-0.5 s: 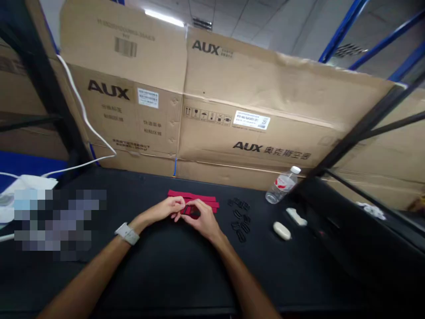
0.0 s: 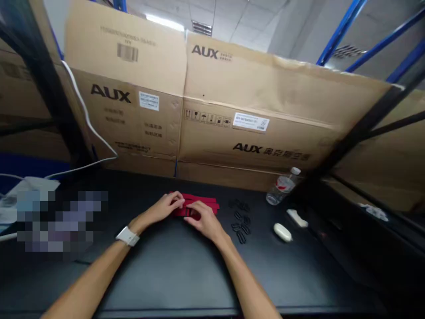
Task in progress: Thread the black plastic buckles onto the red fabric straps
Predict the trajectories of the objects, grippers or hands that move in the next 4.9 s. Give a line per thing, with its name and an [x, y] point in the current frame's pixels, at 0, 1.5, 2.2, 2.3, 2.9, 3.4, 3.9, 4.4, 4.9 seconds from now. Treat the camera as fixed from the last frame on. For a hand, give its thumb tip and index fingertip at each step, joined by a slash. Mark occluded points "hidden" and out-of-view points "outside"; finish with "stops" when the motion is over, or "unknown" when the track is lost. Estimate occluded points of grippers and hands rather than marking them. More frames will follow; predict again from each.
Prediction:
red fabric strap with buckles: [186, 212] [198, 216] [189, 215] [189, 217] [189, 220] [190, 209] [189, 210] [189, 213] [187, 213]
left hand: [184, 202]/[183, 205] [190, 212]/[190, 218] [190, 212]/[187, 219] [191, 215]/[188, 221] [190, 220]/[191, 222] [189, 208]/[184, 212] [188, 207]/[183, 211] [190, 209]/[184, 213] [192, 208]/[185, 211]
right hand: [186, 219]/[185, 208] [212, 209]/[209, 204] [192, 215]/[194, 213] [191, 216]/[194, 216] [193, 216]/[190, 220] [196, 205]/[197, 205] [191, 208]/[195, 210] [190, 211]/[191, 211] [190, 212]/[188, 207]

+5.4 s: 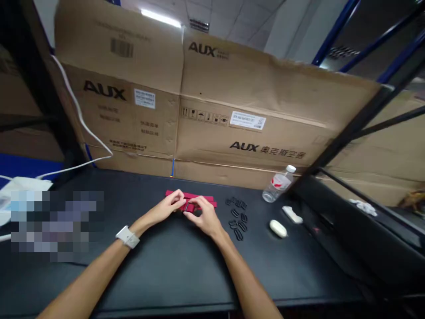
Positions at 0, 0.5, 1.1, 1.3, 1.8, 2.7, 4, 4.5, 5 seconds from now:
red fabric strap with buckles: [189, 207] [187, 202] [182, 182] [179, 185] [177, 190] stops
red fabric strap: hidden hidden hidden hidden hidden [189, 212] [177, 202] [185, 207] [186, 209]
black plastic loop buckle: hidden hidden hidden hidden hidden hidden [197, 196] [194, 201] [189, 203]
left hand: [186, 201]/[183, 203] [184, 199]/[180, 204] [177, 179]/[179, 180] [174, 181]/[176, 182] [170, 186]/[172, 186] [170, 201]/[172, 199] [181, 194]/[180, 196] [188, 203]/[187, 210] [188, 204]/[188, 205]
right hand: [187, 214]/[187, 203] [190, 211]/[190, 201] [188, 188]/[186, 181] [184, 188]/[182, 184] [184, 195]/[185, 186] [237, 218]/[237, 212] [198, 196]/[198, 194] [195, 201]/[193, 198] [189, 205]/[189, 203]

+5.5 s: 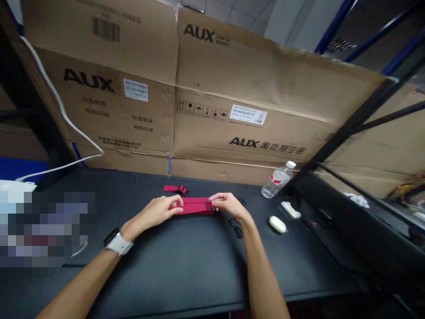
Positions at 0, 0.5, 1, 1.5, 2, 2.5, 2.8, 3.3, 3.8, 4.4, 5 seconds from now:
red fabric strap: [193, 208] [197, 219] [197, 218] [190, 215] [185, 211] [182, 213] [182, 212] [178, 211] [183, 212] stops
black plastic loop buckle: [210, 206] [221, 220] [221, 220] [221, 220] [221, 220] [221, 220] [221, 220] [221, 220] hidden hidden hidden
black plastic slider buckle: hidden hidden [216, 198] [178, 209] [174, 208] [174, 211] [176, 211] [180, 210] stops
left hand: [182, 209]/[182, 207] [184, 216]/[185, 218] [184, 211]/[186, 213] [180, 214]/[178, 214] [177, 208]/[175, 206] [176, 211]/[176, 206] [177, 212]/[178, 209] [179, 210]/[178, 208] [181, 210]/[179, 211] [181, 215]/[179, 216] [180, 210]/[180, 212]
right hand: [212, 204]/[209, 202] [226, 200]/[226, 194] [216, 195]/[216, 192] [180, 210]/[180, 207] [182, 209]/[180, 208] [182, 210]/[181, 210] [183, 210]/[181, 211] [184, 209]/[181, 210] [186, 208]/[187, 207] [181, 217]/[183, 208] [184, 212]/[184, 206]

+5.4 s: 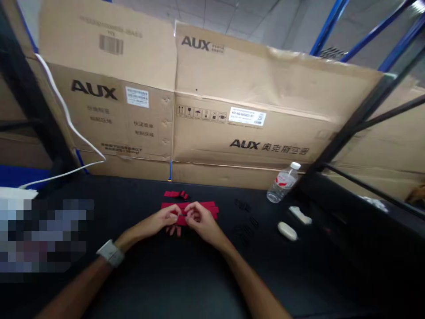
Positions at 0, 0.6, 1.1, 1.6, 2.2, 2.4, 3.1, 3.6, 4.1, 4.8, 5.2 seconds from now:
red fabric strap: [182, 219] [186, 218] [181, 213] [189, 217] [196, 222] [196, 218] [187, 220] [186, 222] [188, 218] [186, 224] [180, 217]
black plastic slider buckle: [182, 218] [183, 219] [190, 213] [188, 218] [185, 224] [185, 223] [186, 220] hidden hidden hidden hidden
left hand: [182, 217]/[181, 219] [183, 217]/[180, 221] [175, 208]/[170, 213] [188, 220]/[191, 218] [186, 224]/[193, 223] [185, 223]/[193, 222] [184, 222]/[185, 224] [186, 222]/[189, 224] [186, 219]/[185, 224] [188, 220]/[182, 223] [188, 219]/[181, 221]
right hand: [186, 219]/[185, 213] [180, 227]/[180, 215] [189, 220]/[187, 210] [185, 226]/[187, 215] [206, 218]/[207, 214] [204, 210]/[205, 208] [190, 219]/[193, 218] [189, 219]/[183, 218] [193, 211]/[193, 211] [188, 221]/[187, 223] [188, 222]/[181, 217]

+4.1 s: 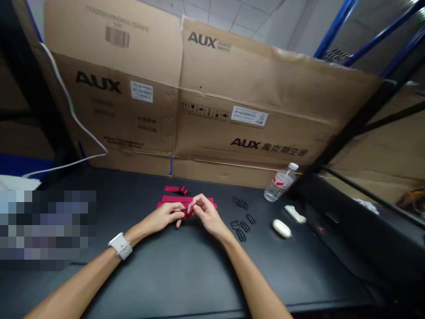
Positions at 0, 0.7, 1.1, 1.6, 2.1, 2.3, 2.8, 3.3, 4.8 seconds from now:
red fabric strap: [187, 212] [185, 217] [183, 210] [194, 206] [194, 210] [193, 205] [198, 201] [209, 193] [199, 196]
black plastic slider buckle: hidden hidden hidden hidden [192, 209] [194, 205] [200, 199] hidden [206, 194]
left hand: [186, 213]/[184, 218] [187, 214]/[181, 217] [188, 213]/[180, 215] [183, 201]/[180, 204] [184, 206]/[180, 211] [181, 203]/[178, 206] [187, 196]/[189, 196] [194, 190]/[199, 189] [165, 199]/[172, 200]
right hand: [193, 205]/[192, 206] [187, 215]/[187, 216] [188, 216]/[181, 211] [187, 214]/[186, 201] [183, 218]/[183, 204] [191, 213]/[191, 202] [204, 202]/[203, 198] [212, 196]/[209, 193] [212, 197]/[214, 193]

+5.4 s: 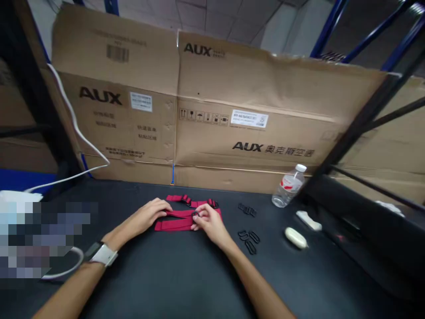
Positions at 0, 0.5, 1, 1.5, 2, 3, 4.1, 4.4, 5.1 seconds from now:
red fabric strap: [181, 214] [182, 216] [180, 218] [164, 235] [176, 253] [198, 236] [188, 232] [185, 230] [185, 219]
black plastic loop buckle: [195, 215] [205, 209] [205, 209] [195, 212] [190, 218] [219, 235] hidden hidden hidden
left hand: [167, 212]/[173, 213] [159, 213]/[170, 219] [169, 208]/[173, 212] [174, 202]/[176, 200] [187, 217]/[188, 212] [184, 234]/[185, 232] [190, 226]/[188, 227] [190, 220]/[189, 223] [182, 207]/[179, 219]
right hand: [193, 216]/[197, 213] [203, 208]/[204, 206] [206, 209]/[205, 206] [199, 210]/[199, 205] [192, 220]/[190, 213] [229, 221]/[227, 218] [188, 232]/[189, 217] [182, 238]/[183, 229] [190, 219]/[190, 219]

